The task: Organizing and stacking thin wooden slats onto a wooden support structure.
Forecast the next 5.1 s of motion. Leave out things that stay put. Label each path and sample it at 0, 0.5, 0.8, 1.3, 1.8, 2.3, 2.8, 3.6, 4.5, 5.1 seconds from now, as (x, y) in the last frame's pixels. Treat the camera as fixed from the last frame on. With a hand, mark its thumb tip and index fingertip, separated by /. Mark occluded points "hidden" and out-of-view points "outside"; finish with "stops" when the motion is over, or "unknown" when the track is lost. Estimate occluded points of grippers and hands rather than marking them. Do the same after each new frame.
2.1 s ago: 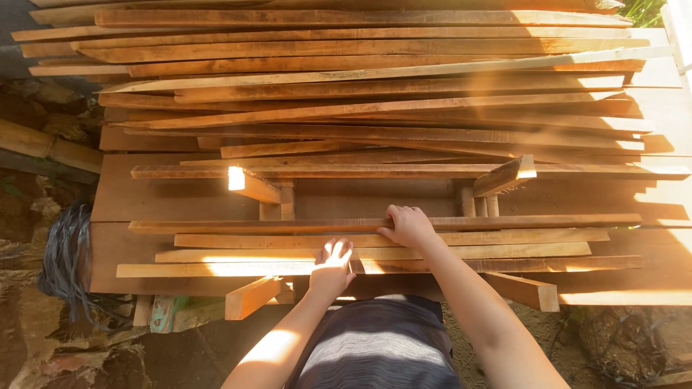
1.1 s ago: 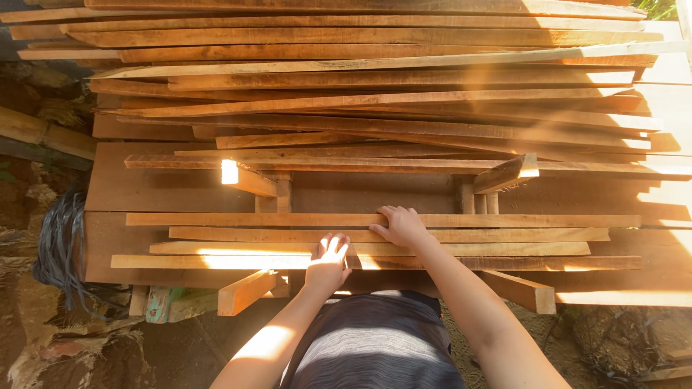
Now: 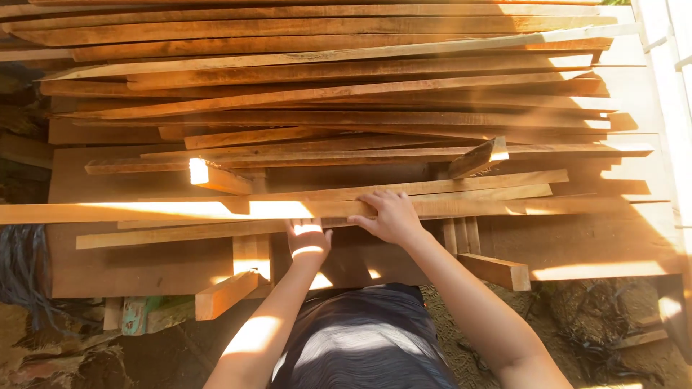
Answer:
long orange wooden slat: (314, 210) (369, 246) (365, 249) stops
wooden slat with dark brown half: (351, 221) (348, 215) (348, 215) (351, 221) (347, 220) (344, 231) (349, 237) stops
left hand: (333, 230)/(315, 226) (322, 261)/(316, 241) (325, 259)/(313, 247) (319, 236)/(313, 215) (312, 238)/(314, 219) (313, 247)/(310, 231) (325, 255)/(310, 232) (327, 255)/(314, 231) (333, 257)/(323, 233) (329, 243)/(316, 215)
right hand: (351, 219)/(358, 201) (364, 253)/(363, 241) (364, 253)/(363, 244) (380, 227)/(387, 210) (377, 226)/(385, 211) (374, 233)/(384, 222) (369, 239)/(385, 232) (368, 239)/(380, 229) (366, 241)/(374, 219) (365, 230)/(379, 213)

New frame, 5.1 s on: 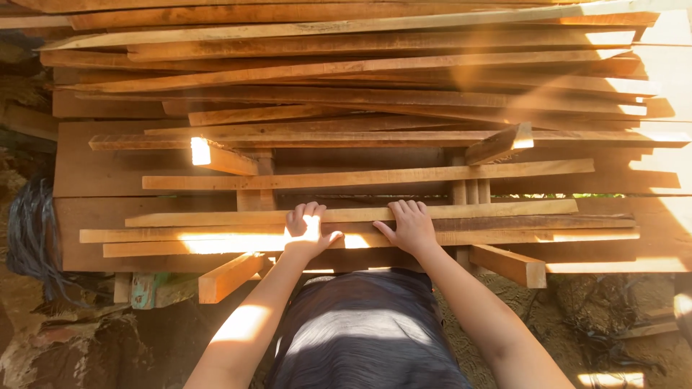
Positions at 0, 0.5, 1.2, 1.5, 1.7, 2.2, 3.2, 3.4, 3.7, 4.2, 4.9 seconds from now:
short orange wooden slat: (369, 176) (369, 176) (369, 176) (369, 176) (369, 176) (369, 176) (372, 180) (373, 201) stops
left hand: (337, 237)/(324, 208) (341, 238)/(324, 213) (341, 237)/(322, 208) (343, 237)/(324, 206) (342, 239)/(324, 210) (342, 242)/(323, 205) (342, 239)/(328, 203) (342, 236)/(326, 192) stops
right hand: (375, 225)/(390, 206) (374, 222)/(391, 214) (375, 219)/(389, 205) (375, 215)/(386, 205) (370, 216)/(385, 210) (372, 223)/(387, 209) (367, 183)/(376, 174) (372, 203)/(376, 195) (368, 204)/(381, 198) (366, 203)/(380, 199) (361, 209)/(382, 201)

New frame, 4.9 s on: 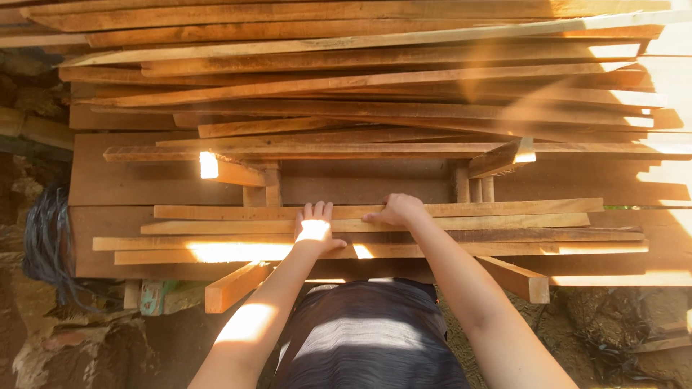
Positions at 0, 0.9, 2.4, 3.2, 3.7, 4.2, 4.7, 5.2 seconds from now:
left hand: (343, 246)/(328, 204) (343, 263)/(329, 204) (339, 263)/(322, 212) (338, 258)/(323, 209) (332, 269)/(320, 216) (330, 273)/(320, 219) (335, 266)/(317, 221) (328, 253)/(320, 221)
right hand: (364, 218)/(385, 210) (364, 222)/(385, 206) (365, 211)/(379, 202) (360, 216)/(373, 199) (360, 245)/(374, 206) (369, 266)/(376, 219) (381, 255)/(392, 223) (392, 257)/(407, 223)

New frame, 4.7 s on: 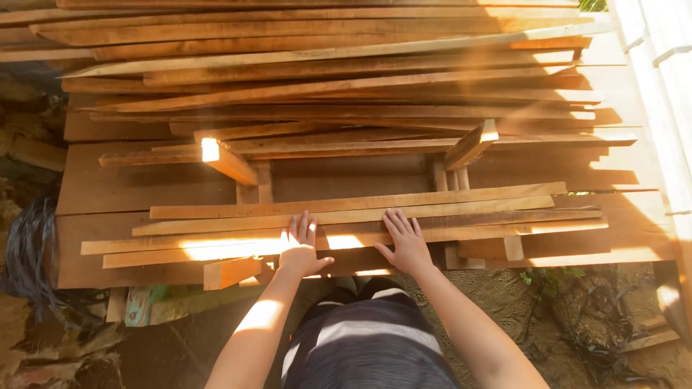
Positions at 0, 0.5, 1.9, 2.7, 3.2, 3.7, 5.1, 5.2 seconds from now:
curved reddish-brown wooden slat: hidden outside outside outside outside outside (348, 12) (351, 23)
left hand: (331, 261)/(312, 219) (323, 250)/(315, 220) (324, 255)/(319, 223) (324, 250)/(320, 218) (331, 245)/(319, 228) (315, 53)/(298, 40) (284, 10)/(260, 1) (285, 15)/(267, 10)
right hand: (375, 247)/(384, 215) (385, 248)/(398, 216) (381, 252)/(398, 218) (380, 250)/(400, 211) (386, 216)/(400, 204) (362, 47)/(375, 20) (379, 14)/(399, 7) (382, 19)/(396, 10)

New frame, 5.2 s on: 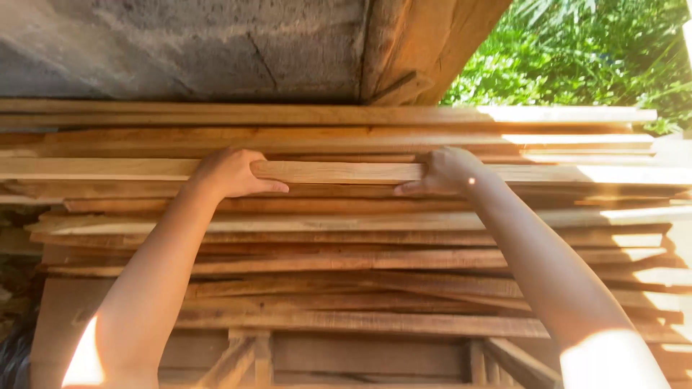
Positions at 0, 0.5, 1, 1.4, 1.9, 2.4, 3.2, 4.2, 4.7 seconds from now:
long pale wooden slat: (341, 172) (324, 263) stops
curved reddish-brown wooden slat: (362, 190) (364, 218) (361, 244) (367, 253) stops
long tan wooden slat: (314, 111) (314, 111) (314, 111) (314, 111) (324, 113) (341, 109) (320, 236) stops
long pale rough-edged wooden slat: (324, 138) (324, 138) (324, 138) (324, 138) (324, 138) (324, 138) (331, 143) (360, 368) outside
left hand: (285, 191)/(267, 170) (288, 209)/(268, 181) (280, 237)/(267, 239) (305, 192)/(281, 165) (271, 129)/(246, 103) (277, 118)/(250, 96) (281, 157)/(257, 139) (321, 379)/(286, 353) outside
right hand: (399, 193)/(416, 167) (393, 223)/(410, 188) (396, 268)/(410, 243) (395, 197)/(419, 162) (423, 131)/(443, 105) (440, 116)/(460, 99) (410, 157)/(429, 136) outside/(426, 356) outside

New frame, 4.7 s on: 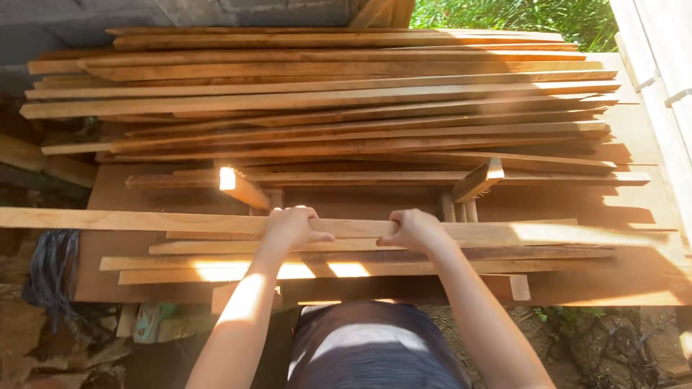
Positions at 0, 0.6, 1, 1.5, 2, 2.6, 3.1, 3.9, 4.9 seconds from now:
long pale rough-edged wooden slat: (341, 229) (354, 258) (354, 257) (356, 264) stops
left hand: (334, 241)/(316, 227) (329, 271)/(322, 255) (325, 268)/(319, 260) (321, 280)/(321, 263) (324, 279)/(322, 262) (339, 277)/(322, 266) (330, 281)/(326, 260) (339, 280)/(327, 265) (342, 282)/(340, 262)
right hand: (382, 245)/(394, 231) (384, 264)/(390, 252) (380, 268)/(387, 254) (380, 274)/(380, 255) (379, 275)/(383, 258) (379, 272)/(384, 258) (377, 275)/(378, 258) (376, 279)/(380, 261) (365, 267)/(371, 253)

